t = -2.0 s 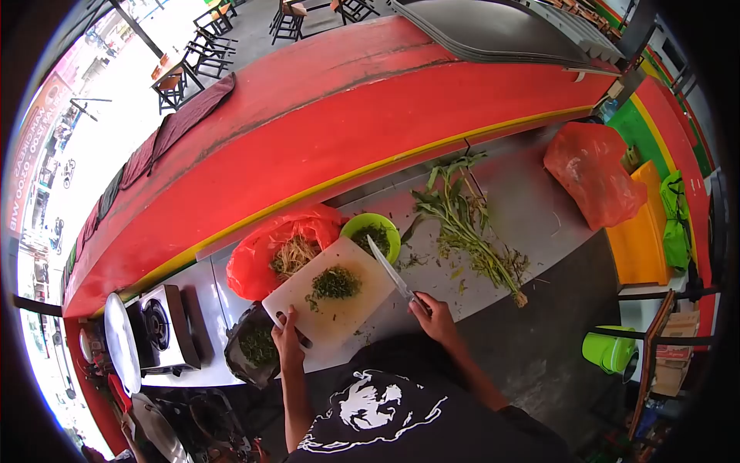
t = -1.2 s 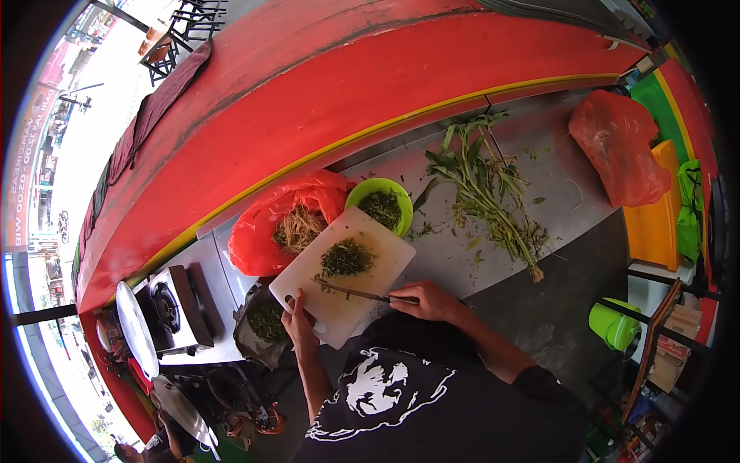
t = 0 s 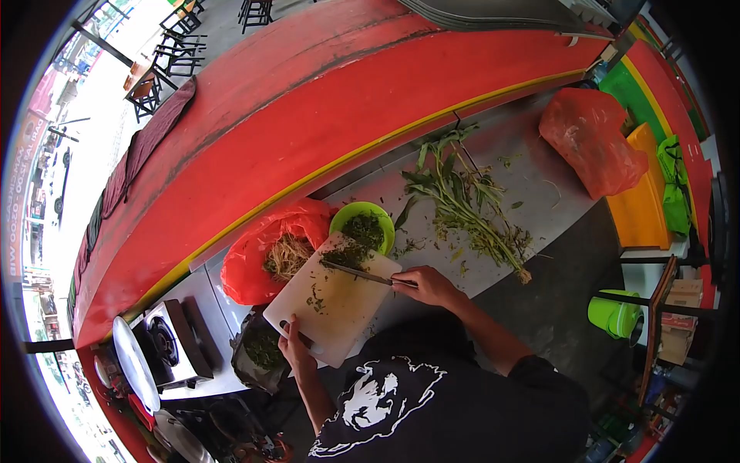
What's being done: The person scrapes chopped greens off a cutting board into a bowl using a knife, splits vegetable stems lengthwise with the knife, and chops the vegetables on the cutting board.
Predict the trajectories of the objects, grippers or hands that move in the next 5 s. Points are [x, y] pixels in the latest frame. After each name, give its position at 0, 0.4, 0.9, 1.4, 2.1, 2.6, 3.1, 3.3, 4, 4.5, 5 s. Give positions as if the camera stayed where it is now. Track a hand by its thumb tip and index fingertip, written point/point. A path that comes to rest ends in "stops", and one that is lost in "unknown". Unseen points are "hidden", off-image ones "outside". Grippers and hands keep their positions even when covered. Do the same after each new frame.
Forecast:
white cutting board: [332, 297] [336, 302] [339, 304] [340, 307] [332, 295] [326, 291] [323, 290] [319, 296] [317, 300] [330, 293] [329, 303]
kitchen knife: [368, 275] [363, 292] [362, 288] [380, 258] [377, 250] [382, 259] [369, 302] [389, 262] [384, 260] [380, 277] [372, 312]
chopped greens: [347, 255] [347, 261] [349, 262] [367, 237] hidden hidden hidden hidden hidden hidden hidden
left hand: [291, 315]/[298, 316] [299, 320]/[308, 320] [304, 324]/[312, 322] [305, 322]/[310, 322] [297, 313]/[303, 311] [292, 311]/[298, 309] [288, 311]/[296, 309] [284, 318]/[291, 316] [282, 332]/[286, 325] [296, 315]/[304, 313] [295, 329]/[300, 320]
right hand: [397, 286]/[393, 278] [391, 299]/[381, 286] [393, 297]/[381, 283] [398, 266]/[393, 255] [393, 259]/[388, 250] [404, 273]/[398, 265] [406, 305]/[393, 294] [411, 277]/[407, 264] [412, 273]/[403, 258] [408, 292]/[398, 275] [407, 316]/[395, 303]

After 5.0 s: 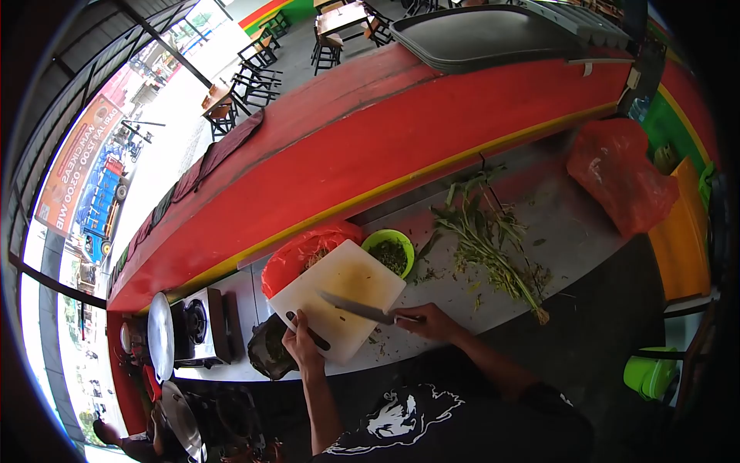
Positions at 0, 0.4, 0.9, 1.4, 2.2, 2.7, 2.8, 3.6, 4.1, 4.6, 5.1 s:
white cutting board: [338, 300] [330, 300] [391, 332] [402, 320] [409, 322] stops
kitchen knife: [370, 313] [376, 323] [464, 305] [454, 338] [430, 330] [441, 343] [457, 344] [536, 287] [562, 223] [612, 182] [507, 245]
single leafy green stalk: hidden hidden hidden hidden hidden hidden hidden hidden [506, 228] [536, 151] [383, 231]
bunch of leafy green stalks: [489, 244] [489, 244] [489, 244] [489, 244] [489, 244] [489, 244] [489, 244] [489, 248] [507, 228] [534, 153] [407, 226]
left hand: [300, 308]/[309, 306] [295, 317]/[304, 313] [335, 333]/[345, 332] [366, 327]/[368, 321] [395, 362]/[372, 331] [397, 362]/[377, 330] [399, 362]/[380, 330] [507, 322]/[508, 306] [518, 301]/[518, 282] [520, 248]/[523, 240] [402, 240]/[412, 220]
right hand: [400, 322]/[394, 311] [409, 328]/[404, 314] [463, 331]/[470, 335] [449, 362]/[452, 358] [428, 348]/[428, 343] [440, 365]/[441, 360] [454, 367]/[455, 365] [533, 306]/[542, 302] [566, 253]/[570, 257] [593, 228]/[586, 230] [481, 292]/[480, 289]

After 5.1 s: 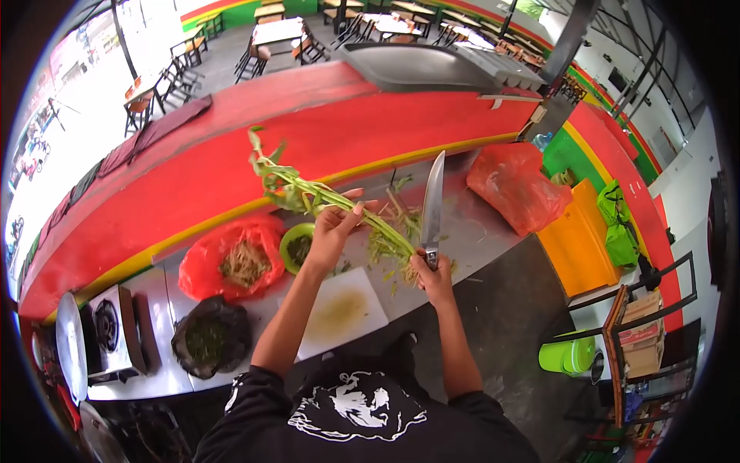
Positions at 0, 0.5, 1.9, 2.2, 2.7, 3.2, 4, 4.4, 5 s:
kitchen knife: [432, 214] [342, 258] [465, 242] [454, 258] [379, 330] [367, 335] [367, 318] [399, 326] [398, 329]
single leafy green stalk: [333, 199] [258, 290] [304, 285] [295, 291] [292, 290] [284, 303] [285, 310] [293, 306] [285, 303]
bunch of leafy green stalks: [345, 205] [284, 290] [404, 203] [404, 214] [403, 221] stops
stalk root end: hidden hidden [387, 311] [378, 323] [371, 319] [369, 308] [369, 301] [373, 302] [383, 295]
left hand: [357, 200]/[361, 189] [276, 284]/[276, 278] [332, 285]/[326, 279] [323, 297]/[314, 293] [345, 316]/[345, 308] [339, 314]/[345, 309] [344, 313]/[345, 304] [367, 313]/[367, 298] [371, 299]/[372, 293]
right hand: [414, 252]/[411, 254] [342, 288]/[344, 291] [446, 254]/[446, 260] [442, 271]/[442, 276] [386, 349]/[387, 340] [376, 356]/[377, 345] [378, 336]/[378, 326] [402, 345]/[402, 337] [401, 345]/[400, 337]

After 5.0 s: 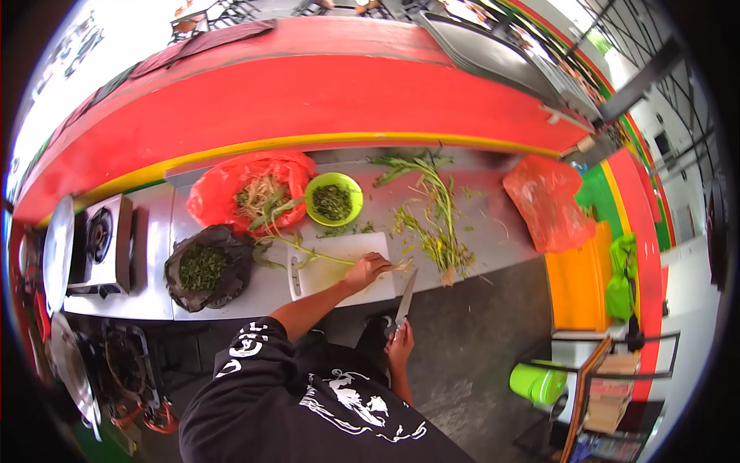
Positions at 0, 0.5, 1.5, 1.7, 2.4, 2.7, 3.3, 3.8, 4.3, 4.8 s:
kitchen knife: [404, 306] [409, 299] [409, 308] [414, 293] [402, 299] [395, 297] [420, 302] [415, 307] [373, 305] [370, 298]
single leafy green stalk: [298, 247] [298, 247] [298, 247] [298, 247] [298, 247] [303, 251] [305, 248] [366, 237] [359, 252] [369, 228]
stalk root end: [400, 267] [255, 192] hidden hidden hidden hidden hidden hidden hidden hidden
left hand: [387, 268]/[389, 263] [259, 191]/[253, 189] [382, 281]/[386, 275] [383, 278]/[385, 272] [245, 190]/[239, 180] [332, 260]/[332, 254] [341, 251]/[342, 257] [357, 281]/[358, 271] [340, 292]/[338, 292] [348, 274]/[347, 265]
right hand: [402, 323]/[403, 315] [405, 313]/[407, 305] [405, 318]/[400, 318] [409, 303]/[404, 303] [396, 313]/[392, 311] [391, 313]/[388, 310] [415, 318]/[411, 314] [409, 321]/[406, 316] [376, 328]/[375, 321] [370, 322]/[368, 314]

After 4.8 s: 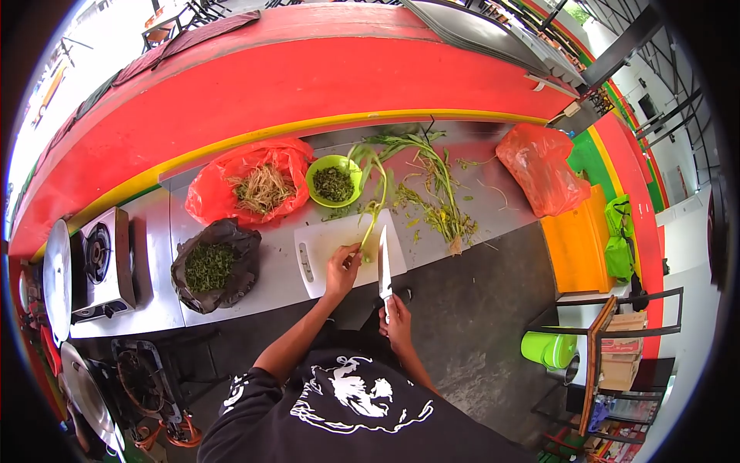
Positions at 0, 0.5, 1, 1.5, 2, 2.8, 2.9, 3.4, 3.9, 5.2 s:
kitchen knife: [385, 273] [372, 286] [366, 284] [364, 287] [367, 288] [370, 287] [365, 289] [362, 292] [363, 292] [364, 284]
single leafy green stalk: [378, 203] [364, 228] [362, 227] [364, 225] [365, 224] [360, 226] [360, 227] [360, 229] [363, 222] [355, 248]
left hand: [361, 251]/[358, 243] [353, 265]/[352, 263] [348, 263]/[351, 263] [346, 262]/[348, 261] [347, 262]/[349, 261] [339, 286]/[336, 281] [339, 287]/[336, 283] [341, 288]/[337, 283] [334, 279]/[339, 276] [341, 294]/[342, 291]
right hand: [389, 297]/[384, 290] [382, 303]/[374, 303] [376, 300]/[370, 304] [374, 302]/[370, 306] [376, 303]/[371, 307] [378, 304]/[372, 306] [375, 304]/[369, 306] [373, 308]/[366, 312] [372, 308]/[367, 307] [373, 301]/[372, 297]

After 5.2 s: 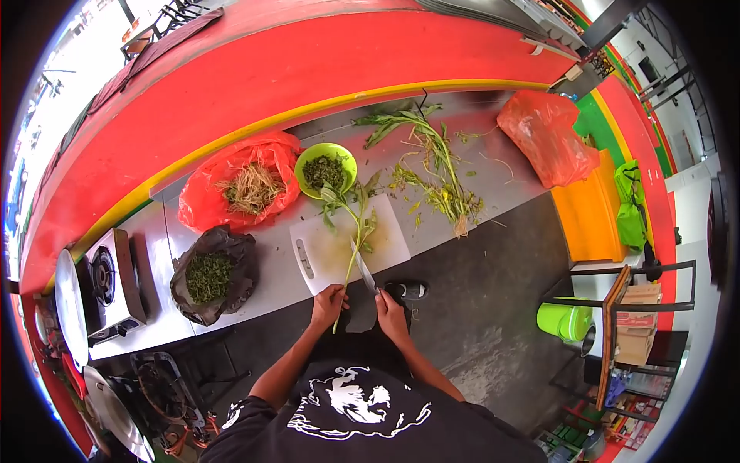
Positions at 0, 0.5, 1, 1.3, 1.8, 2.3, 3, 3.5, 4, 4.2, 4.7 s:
kitchen knife: [367, 275] [365, 270] [364, 278] [362, 273] [369, 274] [365, 269] [368, 270] [360, 272] [362, 269] [361, 275] [347, 283]
single leafy green stalk: [355, 237] [346, 237] [349, 245] [345, 246] [342, 247] [343, 248] [340, 255] [339, 257] [330, 244] [321, 238] [326, 248]
left hand: [343, 288]/[344, 285] [327, 293]/[330, 291] [334, 297]/[338, 298] [330, 299]/[334, 299] [321, 302]/[323, 301] [322, 306]/[324, 305] [309, 311]/[312, 309] [304, 309]/[306, 304] [305, 308]/[305, 305] [306, 307]/[302, 303] [318, 309]/[312, 305]
right hand: [376, 294]/[376, 288] [375, 290]/[370, 288] [373, 294]/[369, 295] [372, 294]/[376, 288] [379, 293]/[380, 291] [375, 289]/[378, 281] [379, 288]/[381, 277] [376, 288]/[378, 279] [378, 290]/[379, 281] [373, 297]/[373, 290] [358, 297]/[355, 295]

